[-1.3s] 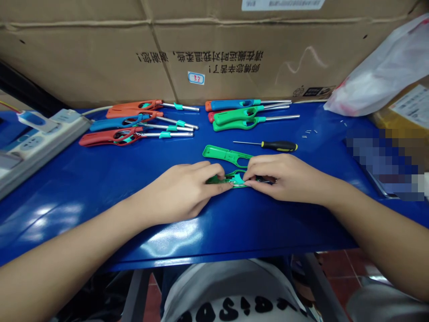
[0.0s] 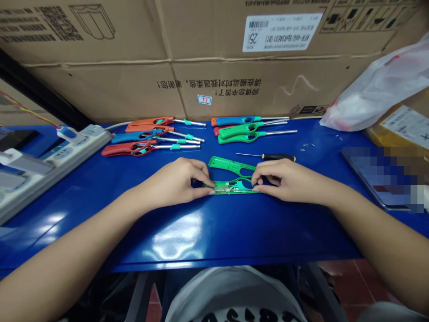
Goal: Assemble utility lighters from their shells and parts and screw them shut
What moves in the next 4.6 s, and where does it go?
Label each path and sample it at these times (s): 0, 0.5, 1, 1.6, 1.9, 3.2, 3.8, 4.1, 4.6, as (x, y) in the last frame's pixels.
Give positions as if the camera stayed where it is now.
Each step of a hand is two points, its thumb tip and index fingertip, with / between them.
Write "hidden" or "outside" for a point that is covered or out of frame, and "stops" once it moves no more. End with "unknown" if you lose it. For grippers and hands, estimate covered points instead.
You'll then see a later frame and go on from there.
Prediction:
green lighter shell cover: (231, 165) (231, 165) (231, 165) (233, 166) (232, 164) (232, 187) (232, 187) (233, 183) (233, 177)
left hand: (213, 192)/(217, 190) (215, 192)/(221, 190) (215, 190)/(221, 187) (209, 171)/(222, 166) (211, 169)/(218, 158) (216, 196)/(220, 186) (216, 195)/(220, 186) (220, 192)/(221, 184) (217, 185)/(215, 181)
right hand: (255, 189)/(254, 188) (249, 206)/(228, 192) (248, 196)/(230, 181) (252, 178)/(249, 173) (253, 165)/(251, 170) (251, 194)/(241, 182) (248, 194)/(240, 182) (250, 189)/(240, 182) (251, 185)/(245, 181)

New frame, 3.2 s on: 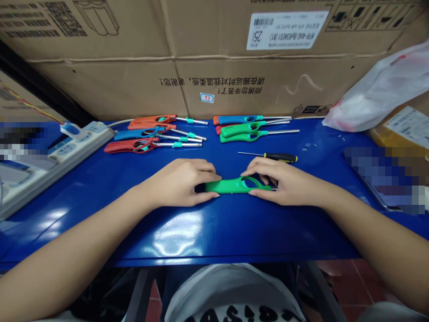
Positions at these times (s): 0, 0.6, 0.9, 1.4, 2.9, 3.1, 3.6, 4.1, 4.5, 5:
green utility lighter body with metal nozzle: (236, 189) (236, 188) (237, 184) (237, 178) (234, 182) (234, 186) (235, 173) (235, 177) (240, 175) (238, 169)
green lighter shell cover: (233, 185) (234, 185) (234, 182) (235, 175) (230, 181) (230, 184) (232, 171) (231, 176) (236, 174) (235, 167)
left hand: (217, 194)/(222, 184) (217, 194)/(222, 184) (221, 190)/(222, 182) (219, 183)/(217, 180) (235, 190)/(242, 180) (236, 193)/(244, 183) (224, 179)/(231, 170) (231, 183)/(230, 184) (229, 171)/(225, 174) (231, 177)/(223, 176)
right hand: (253, 192)/(242, 180) (249, 192)/(242, 180) (251, 188)/(241, 181) (253, 184)/(247, 179) (248, 187)/(238, 178) (246, 189)/(236, 182) (256, 174)/(256, 175) (251, 179)/(254, 179) (265, 169)/(262, 167) (262, 171)/(260, 169)

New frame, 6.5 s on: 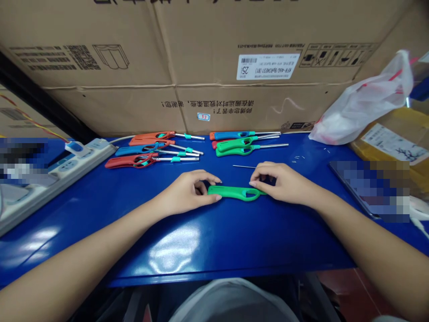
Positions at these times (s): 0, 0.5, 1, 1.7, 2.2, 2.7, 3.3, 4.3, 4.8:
green utility lighter body with metal nozzle: (237, 193) (242, 194) (243, 194) (249, 193) (251, 195) (251, 195) (247, 195) stops
green lighter shell cover: (234, 192) (237, 193) (238, 193) (245, 192) stops
black and yellow screwdriver: (251, 167) (267, 165) (285, 143) (313, 133) (282, 139) (304, 134) (258, 159) (254, 158) (256, 156)
small silver screw: hidden hidden hidden (282, 161) (242, 177) (271, 168) (223, 188) (215, 171) (216, 171)
left hand: (222, 198)/(222, 184) (218, 200)/(222, 190) (219, 203)/(223, 192) (226, 204)/(230, 190) (227, 198)/(231, 184) (224, 197)/(230, 190) (227, 192)/(228, 189) (210, 175)/(211, 167) (212, 174)/(211, 168)
right hand: (254, 181)/(255, 184) (272, 169)/(271, 165) (283, 137)/(289, 140) (310, 120)/(315, 127) (287, 118)/(286, 128) (304, 118)/(304, 127) (266, 144)/(262, 150) (265, 150)/(260, 152) (267, 147)/(265, 151)

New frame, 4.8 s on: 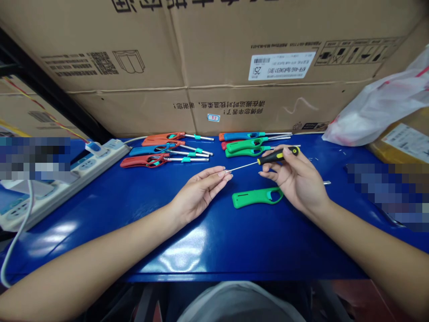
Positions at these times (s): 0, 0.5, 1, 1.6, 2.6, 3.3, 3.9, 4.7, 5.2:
black and yellow screwdriver: (269, 157) (270, 158) (284, 164) (272, 172) (268, 175) (255, 171) (254, 179) (255, 172) (262, 179)
small silver screw: (228, 172) (230, 174) (244, 197) (242, 201) (240, 203) (240, 203) (240, 205) stops
left hand: (223, 175)/(222, 168) (226, 176)/(226, 171) (241, 209)/(245, 189) unknown
right hand: (282, 148)/(279, 152) (280, 145)/(279, 152) (292, 148)/(288, 149) (277, 160)/(276, 159) (263, 171)/(262, 158) (248, 168)/(242, 157) (245, 188)/(237, 171) (247, 181)/(240, 162) (243, 188)/(242, 170)

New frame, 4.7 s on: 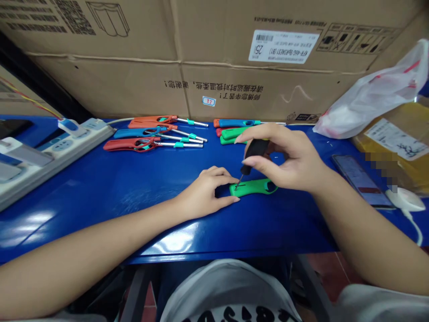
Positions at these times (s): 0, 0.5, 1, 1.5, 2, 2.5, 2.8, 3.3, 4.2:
black and yellow screwdriver: (253, 155) (260, 161) (255, 156) (252, 156) (259, 162) (256, 160) (260, 162) (252, 160) (255, 163)
right hand: (244, 163)/(238, 144) (241, 170)/(240, 152) (250, 161)/(235, 141) (250, 163)/(231, 142) (240, 171)/(242, 153) (247, 165)/(236, 143) (246, 168)/(244, 153) (251, 163)/(229, 143) (246, 172)/(237, 155)

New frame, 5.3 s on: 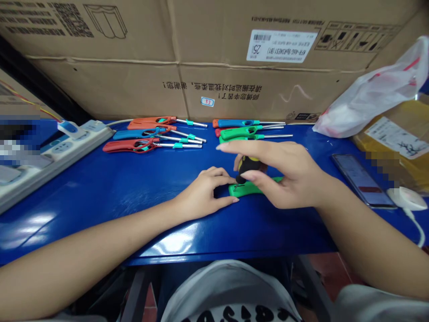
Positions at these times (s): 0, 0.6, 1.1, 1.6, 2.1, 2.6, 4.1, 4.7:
green utility lighter body with metal nozzle: (253, 189) (255, 195) (245, 188) (244, 178) (232, 164) (232, 170) stops
green lighter shell cover: (251, 188) (253, 194) (241, 187) (239, 176) (227, 163) (228, 170) stops
black and yellow screwdriver: (249, 167) (248, 169) (264, 145) (254, 157) stops
left hand: (238, 199)/(240, 186) (238, 198)/(241, 188) (223, 197)/(224, 184) (225, 180)/(226, 175) (222, 169)/(220, 168) (230, 171)/(217, 183) (223, 181)/(227, 172) (223, 180)/(227, 172)
right hand: (245, 172)/(220, 152) (239, 183)/(229, 171) (259, 149)/(262, 140) (269, 157)/(266, 155) (277, 167)/(272, 171) (253, 174)/(256, 180) (254, 171)/(251, 175) (254, 170)/(249, 168)

